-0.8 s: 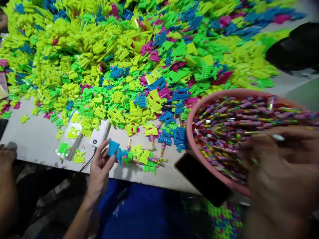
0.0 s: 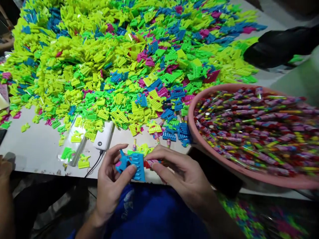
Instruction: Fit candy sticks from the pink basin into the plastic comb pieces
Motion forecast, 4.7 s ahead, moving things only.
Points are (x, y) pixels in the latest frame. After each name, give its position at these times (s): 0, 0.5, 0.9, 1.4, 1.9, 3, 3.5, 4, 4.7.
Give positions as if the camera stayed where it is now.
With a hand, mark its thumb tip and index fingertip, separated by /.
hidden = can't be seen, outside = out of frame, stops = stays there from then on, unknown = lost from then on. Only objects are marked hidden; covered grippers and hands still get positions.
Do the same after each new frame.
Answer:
blue plastic comb piece: (133, 165) (138, 164) (145, 165) (147, 156) (136, 149) stops
wrapped candy stick: (151, 163) (157, 167) (161, 171) (158, 164) (145, 157) hidden hidden hidden hidden
yellow plastic comb piece: hidden hidden hidden (139, 127) (135, 128) (145, 152) (150, 158) (150, 157) (149, 155)
wrapped candy stick: hidden hidden hidden hidden (208, 127) (166, 156) (165, 164) (164, 165) (167, 162)
left hand: (135, 163)/(126, 146) (140, 161)/(132, 142) (149, 164)/(140, 144) (149, 154)/(141, 137) (139, 133)/(136, 125) (147, 150)/(130, 146) (154, 156)/(137, 138) (156, 158)/(143, 137) (155, 154)/(145, 134)
right hand: (145, 161)/(142, 168) (148, 163)/(148, 170) (156, 168)/(155, 171) (160, 160)/(157, 161) (207, 126)/(201, 122) (166, 155)/(159, 152) (161, 158)/(156, 160) (167, 160)/(158, 163) (162, 157)/(160, 161)

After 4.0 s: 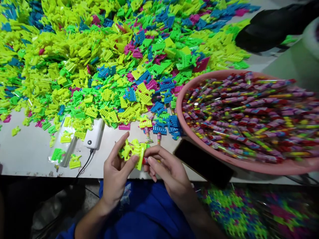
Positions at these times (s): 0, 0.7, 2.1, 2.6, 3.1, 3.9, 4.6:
wrapped candy stick: (148, 161) (152, 157) (150, 148) (154, 150) (154, 150) hidden hidden
yellow plastic comb piece: (75, 161) (75, 161) hidden (78, 157) (77, 155) (126, 157) (128, 155)
wrapped candy stick: hidden hidden hidden (198, 115) (193, 147) (143, 157) (144, 164)
right hand: (147, 156)/(142, 159) (146, 152)/(143, 157) (158, 141)/(151, 141) (194, 116)/(189, 116) (192, 141)/(188, 145) (143, 155)/(136, 154) (140, 160)/(135, 162)

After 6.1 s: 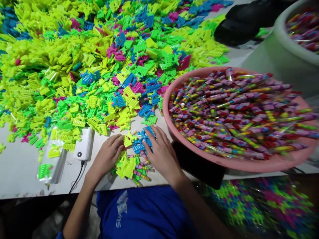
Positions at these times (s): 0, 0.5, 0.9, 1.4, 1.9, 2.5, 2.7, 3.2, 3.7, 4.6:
yellow comb with candy stick: (128, 140) (118, 143) stops
blue comb with candy stick: (139, 147) (138, 149) (132, 148) stops
blue toothed comb piece: (149, 137) (147, 156) (148, 156) (148, 156) (148, 156) (144, 149) (142, 147) (145, 155) stops
green plastic comb piece: (150, 120) (150, 120) (150, 120) (144, 114) (144, 118) (138, 147) (127, 144) (129, 140) stops
left hand: (122, 147)/(126, 137) (135, 176)/(138, 157) (140, 174)/(138, 155) (139, 172)/(138, 156) (138, 172)/(137, 156) (134, 166)/(123, 149) (133, 163)/(119, 147) (132, 158)/(122, 145) (106, 169)/(111, 160) (130, 184)/(145, 181)
right hand: (144, 141)/(142, 130) (140, 135)/(139, 125) (147, 122)/(147, 110) (143, 124)/(140, 116) (145, 120)/(142, 108) (135, 145)/(125, 137) (130, 141)/(123, 135) (147, 137)/(136, 129) (190, 127)/(183, 121) (241, 130)/(222, 124)

